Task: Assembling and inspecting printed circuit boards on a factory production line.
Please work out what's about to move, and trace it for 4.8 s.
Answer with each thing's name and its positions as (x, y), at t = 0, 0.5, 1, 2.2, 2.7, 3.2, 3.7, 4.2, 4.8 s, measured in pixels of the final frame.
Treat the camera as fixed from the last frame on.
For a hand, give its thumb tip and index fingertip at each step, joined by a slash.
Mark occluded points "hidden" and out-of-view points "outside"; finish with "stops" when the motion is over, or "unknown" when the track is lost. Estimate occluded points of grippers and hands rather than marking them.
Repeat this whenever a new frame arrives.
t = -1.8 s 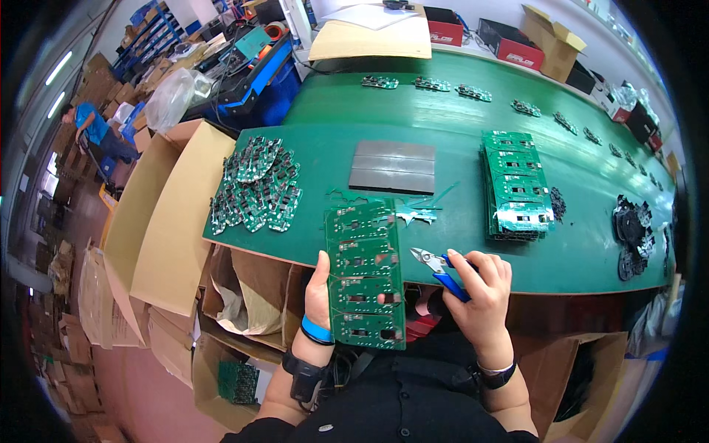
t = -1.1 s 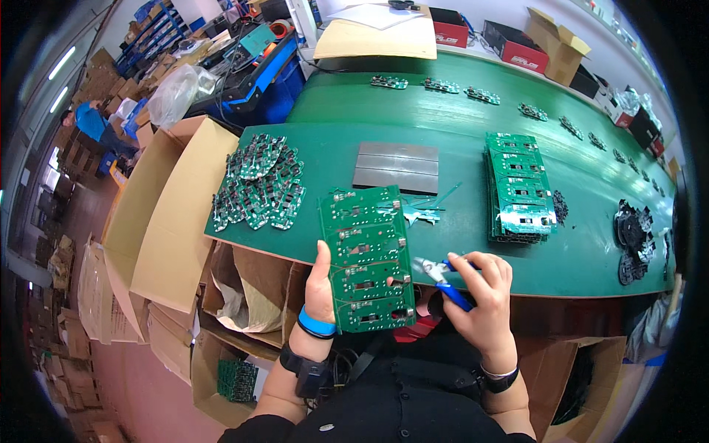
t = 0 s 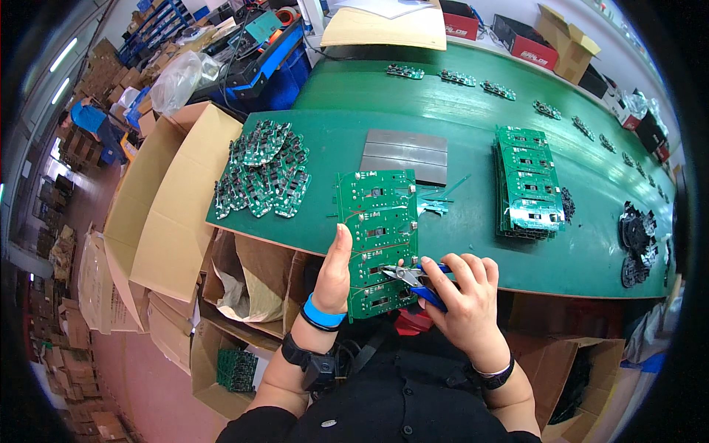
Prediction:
blue-handled flush cutters: (415, 280) (424, 278) (413, 283) (434, 259) (453, 250) (431, 289) (421, 295) stops
green four-board circuit panel: (380, 243) (375, 246) (371, 247) (369, 266) (360, 229) (390, 235) (383, 231) (380, 230) (376, 228)
left hand: (339, 222)/(385, 212) (329, 223)/(375, 212) (323, 225)/(378, 216) (325, 236)/(375, 223) (313, 205)/(359, 189) (346, 207)/(401, 204) (340, 203)/(392, 197) (341, 202)/(392, 198) (333, 202)/(387, 198)
right hand: (431, 302)/(427, 261) (434, 296)/(436, 260) (427, 304)/(423, 264) (443, 280)/(447, 245) (456, 272)/(473, 234) (443, 308)/(444, 269) (439, 316)/(433, 277) (437, 312)/(432, 277) (434, 310)/(431, 277)

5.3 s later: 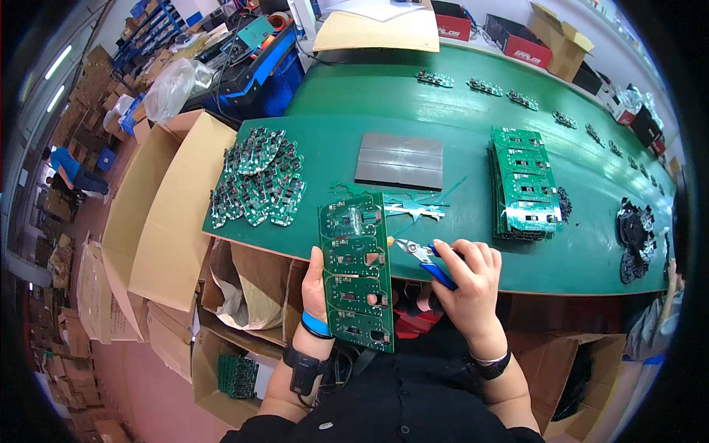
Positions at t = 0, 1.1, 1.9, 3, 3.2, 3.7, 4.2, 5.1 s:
blue-handled flush cutters: (428, 259) (440, 230) stops
green four-board circuit panel: (358, 272) (352, 227) (402, 123) (426, 129) (407, 135) (400, 143) (385, 155) (399, 139)
left hand: (314, 243)/(365, 229) (316, 226)/(350, 200) (397, 120)/(403, 103) (428, 124)/(428, 104) (416, 128)/(410, 111) (413, 115)/(398, 129) (401, 119)/(405, 110) (401, 123)/(398, 111)
right hand: (438, 276)/(439, 244) (490, 268)/(490, 271) (557, 325)/(555, 338) (437, 215)/(432, 190) (461, 171)/(476, 153) (450, 211)/(451, 198) (429, 152)/(430, 140) (419, 120)/(424, 116)

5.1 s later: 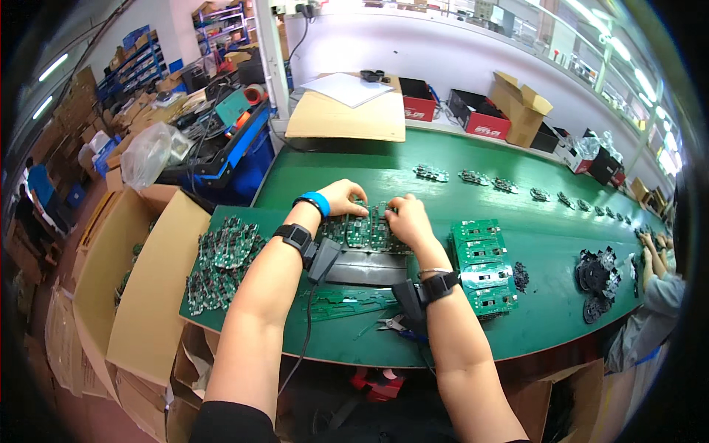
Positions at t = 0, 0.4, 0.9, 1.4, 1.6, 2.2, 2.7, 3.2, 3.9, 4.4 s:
small green circuit board: hidden (326, 216) (381, 183) (401, 167) stops
small green circuit board: hidden (347, 193) (389, 163) (356, 161) stops
small green circuit board: hidden (385, 227) (384, 348) (373, 345) (371, 343) (394, 280) (307, 155) (314, 165) stops
small green circuit board: hidden (400, 234) hidden hidden hidden (401, 291) (403, 298) (394, 301) (393, 310) (329, 248)
left hand: (369, 216)/(365, 202) (347, 184)/(340, 176) (379, 161)/(368, 159) (336, 142)/(330, 149) (317, 140)/(318, 153) (393, 313)/(406, 263) (295, 153)/(293, 151) (276, 154)/(267, 158) (354, 285)/(354, 280) (334, 256)/(335, 241)
right hand: (385, 212)/(390, 207) (392, 229)/(398, 219) (383, 352)/(377, 343) (384, 348)/(379, 339) (381, 349)/(373, 338) (387, 295)/(392, 274) (389, 303)/(391, 271) (382, 309)/(376, 279) (379, 317)/(368, 296) (387, 285)/(398, 250)

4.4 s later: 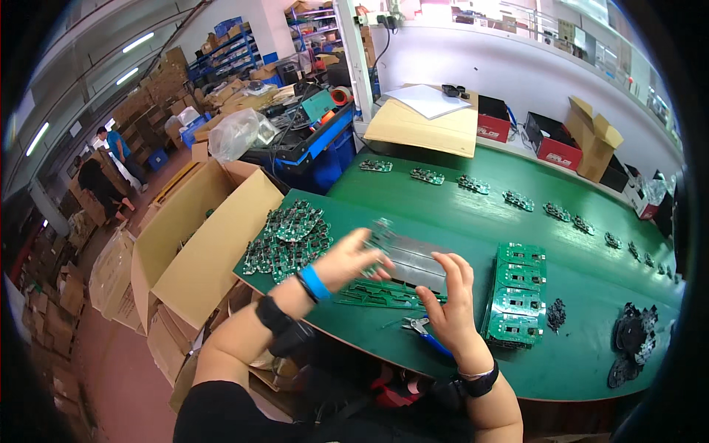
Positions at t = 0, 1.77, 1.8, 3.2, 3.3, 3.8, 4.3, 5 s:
blue-handled flush cutters: (427, 330) (427, 330) (427, 330) (440, 338) (443, 343) (458, 352) (427, 345) (424, 343)
green four-board circuit panel: (518, 292) (421, 288) (401, 291) (385, 321) (382, 326) (380, 316) (383, 350) (385, 352)
left hand: (381, 251)/(387, 239) (373, 295)/(400, 280) (372, 297)/(402, 283) (356, 295)/(389, 298) (354, 298)/(388, 303) (358, 290)/(392, 296) (361, 334)/(385, 326) (364, 344)/(384, 329)
right hand: (421, 288)/(437, 256) (398, 341)/(452, 286) (378, 345)/(426, 290) (431, 351)/(448, 331) (433, 354)/(451, 331) (439, 363)/(461, 334) (428, 366)/(442, 331) (427, 366)/(440, 330)

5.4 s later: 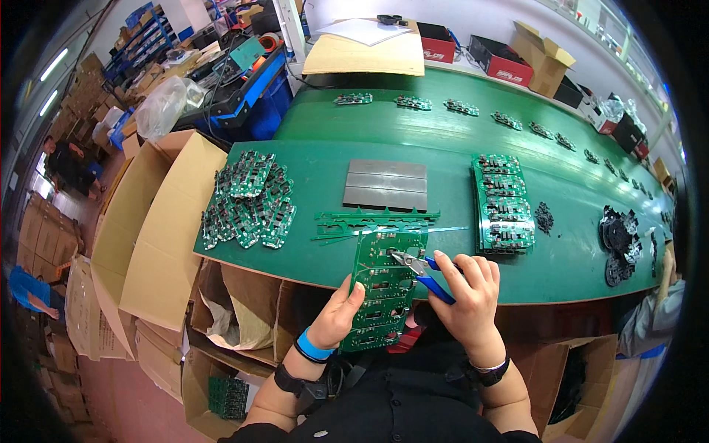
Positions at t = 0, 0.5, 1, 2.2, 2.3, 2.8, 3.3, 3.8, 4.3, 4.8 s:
blue-handled flush cutters: (422, 269) (423, 281) (415, 278) (417, 288) (410, 287) (412, 287) (412, 288) (412, 288) (431, 282) (427, 280)
green four-board circuit panel: (383, 288) (354, 293) (336, 284) (381, 284) (378, 283) (380, 282) (382, 282) (379, 281) (347, 289) (355, 286)
left hand: (363, 285)/(383, 263) (316, 266)/(363, 252) (301, 261)/(335, 241) (345, 267)/(384, 263) (349, 269)/(378, 259) (347, 268)/(379, 259) (353, 270)/(382, 257) (347, 268)/(376, 257) (311, 265)/(353, 250) (314, 264)/(363, 250)
right hand: (434, 290)/(439, 254) (434, 301)/(439, 266) (410, 299)/(421, 258) (426, 306)/(435, 266) (421, 309)/(429, 267) (423, 309)/(426, 268) (426, 311)/(429, 268) (424, 307)/(427, 272) (439, 299)/(446, 268) (435, 298)/(443, 263)

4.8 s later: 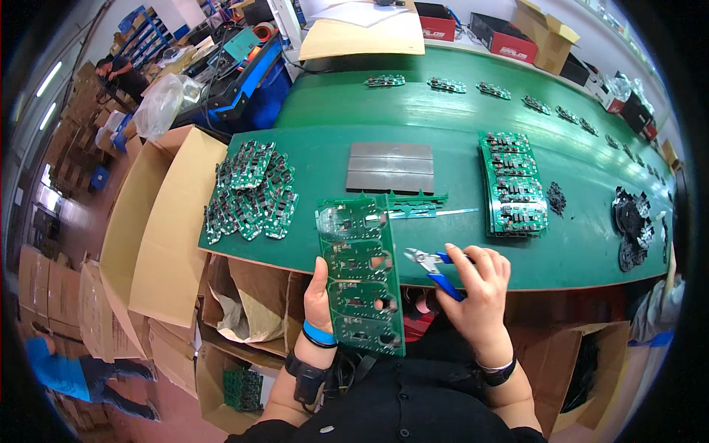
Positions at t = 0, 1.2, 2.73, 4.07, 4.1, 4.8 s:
blue-handled flush cutters: (434, 268) (410, 293) (431, 290) (404, 304) stops
green four-board circuit panel: (361, 275) (373, 258) (359, 248) (357, 243) stops
left hand: (318, 253)/(368, 237) (335, 243)/(372, 228) (308, 235)/(359, 220) (314, 227)/(360, 212) stops
right hand: (444, 286)/(451, 249) (426, 311)/(427, 269) (443, 304)/(445, 265) (426, 320)/(418, 279) stops

